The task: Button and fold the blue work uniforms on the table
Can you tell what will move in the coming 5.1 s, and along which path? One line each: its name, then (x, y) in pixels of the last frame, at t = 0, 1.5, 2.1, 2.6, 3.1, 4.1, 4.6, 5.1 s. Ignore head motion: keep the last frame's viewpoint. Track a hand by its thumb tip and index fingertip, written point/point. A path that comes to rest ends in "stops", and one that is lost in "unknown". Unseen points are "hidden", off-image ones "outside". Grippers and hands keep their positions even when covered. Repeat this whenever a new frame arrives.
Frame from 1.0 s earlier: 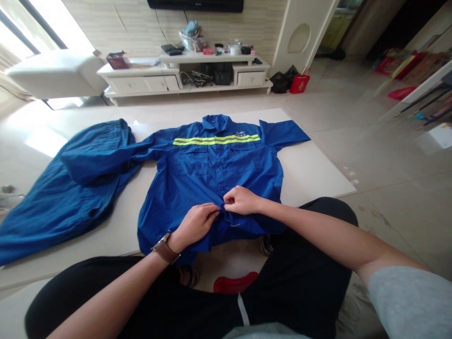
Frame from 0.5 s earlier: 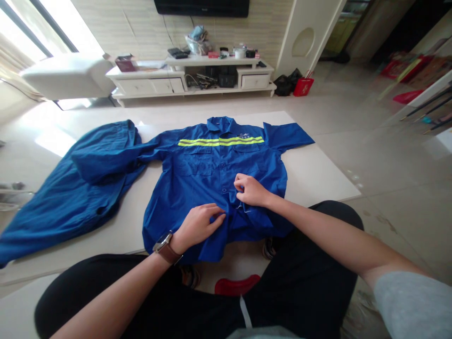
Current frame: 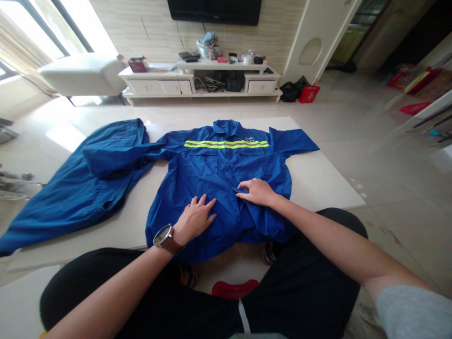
blue work jacket with yellow reflective stripes: (225, 179) (226, 186) (227, 185) (226, 186) (226, 185) (220, 195) stops
left hand: (215, 213)/(216, 199) (224, 209)/(227, 209) (225, 213)/(230, 213) (215, 206)/(221, 201) (209, 215)/(215, 197) (226, 205)/(220, 203) (217, 198)/(221, 198) (219, 199)/(224, 199)
right hand: (239, 193)/(239, 190) (229, 207)/(229, 210) (237, 200)/(234, 202) (257, 188)/(246, 185) (238, 197)/(232, 190) (228, 198)/(227, 199) (229, 192)/(226, 191) (229, 195)/(224, 195)

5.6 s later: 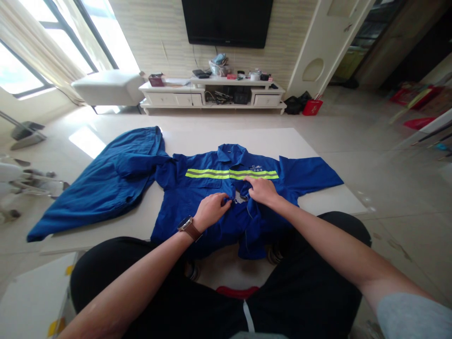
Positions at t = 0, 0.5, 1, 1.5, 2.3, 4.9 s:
blue work jacket with yellow reflective stripes: (230, 196) (229, 195) (230, 202) (230, 201) (231, 202) (229, 178)
left hand: (229, 202)/(230, 201) (231, 214)/(238, 204) stops
right hand: (253, 189)/(244, 182) (244, 192)/(238, 187) (239, 192)/(235, 193) (247, 184)/(245, 184) (247, 189)/(239, 190) (245, 169)/(243, 161)

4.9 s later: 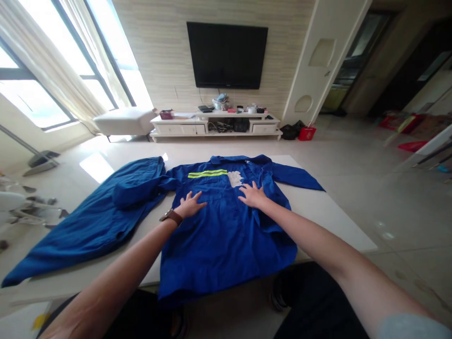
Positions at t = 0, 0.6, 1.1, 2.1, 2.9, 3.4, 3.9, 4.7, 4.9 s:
blue work jacket with yellow reflective stripes: (226, 209) (222, 202) (221, 201) (213, 209) stops
left hand: (205, 206)/(201, 193) (191, 220)/(188, 205) (214, 257)/(221, 241) (114, 189)/(109, 197) (130, 190)/(127, 198) (130, 188)/(127, 199) unknown
right hand: (242, 199)/(241, 190) (256, 224)/(251, 216) (256, 229)/(247, 216) (254, 222)/(252, 220) stops

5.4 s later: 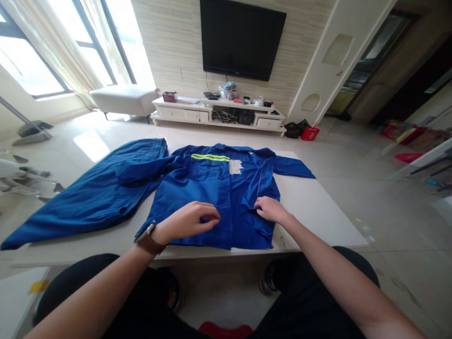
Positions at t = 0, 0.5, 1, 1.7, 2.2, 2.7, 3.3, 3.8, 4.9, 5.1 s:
left hand: (215, 222)/(216, 225) (213, 273)/(235, 236) (222, 246)/(233, 237) (227, 230)/(228, 233) (232, 241)/(227, 243) (227, 248)/(229, 244) (230, 233)/(229, 233) (229, 229)/(228, 229) (223, 231)/(228, 229) (224, 229)/(230, 228)
right hand: (258, 208)/(255, 210) (277, 184)/(272, 183) (283, 185)/(293, 180) (266, 200)/(268, 193) (244, 206)/(246, 204) (237, 222)/(235, 220) (239, 227)/(233, 227) (236, 226)/(233, 225) (231, 228)/(231, 228) (232, 227)/(231, 227)

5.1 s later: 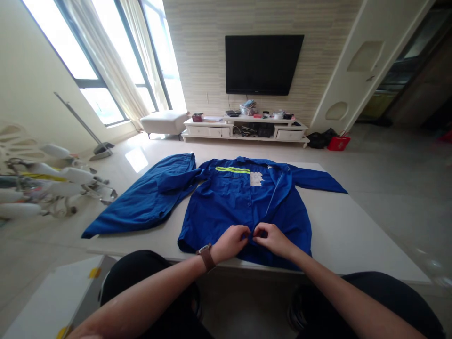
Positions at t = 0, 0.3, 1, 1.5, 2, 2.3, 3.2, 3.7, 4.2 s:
blue work jacket with yellow reflective stripes: (246, 201) (245, 201) (240, 200) (233, 205) (233, 206) (240, 197) (249, 202) (248, 200) (245, 202)
left hand: (246, 240)/(252, 239) (247, 241)/(253, 239) (247, 240)/(253, 237) (243, 238)/(251, 236) (243, 235)/(250, 231) (246, 232)/(249, 227) (251, 232)/(250, 229) (250, 235)/(250, 230) (246, 238)/(250, 230)
right hand: (254, 239)/(253, 238) (256, 238)/(255, 240) (254, 239)/(256, 241) (251, 239)/(254, 241) (249, 242)/(251, 237) (253, 234)/(250, 233) (256, 228)/(257, 227) (255, 228)/(255, 233) (254, 229)/(253, 235)

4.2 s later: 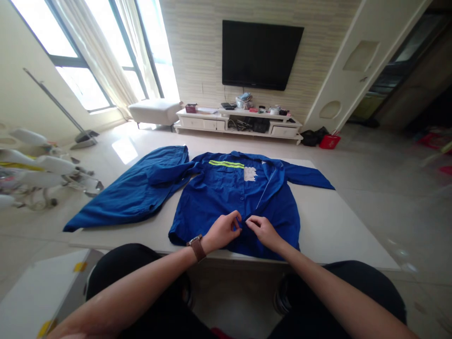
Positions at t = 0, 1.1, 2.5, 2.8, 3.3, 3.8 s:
right hand: (246, 222)/(246, 228) (246, 228)/(245, 228) (245, 235)/(245, 233) (244, 235)/(245, 234) (244, 231)/(247, 233) (242, 231)/(247, 232)

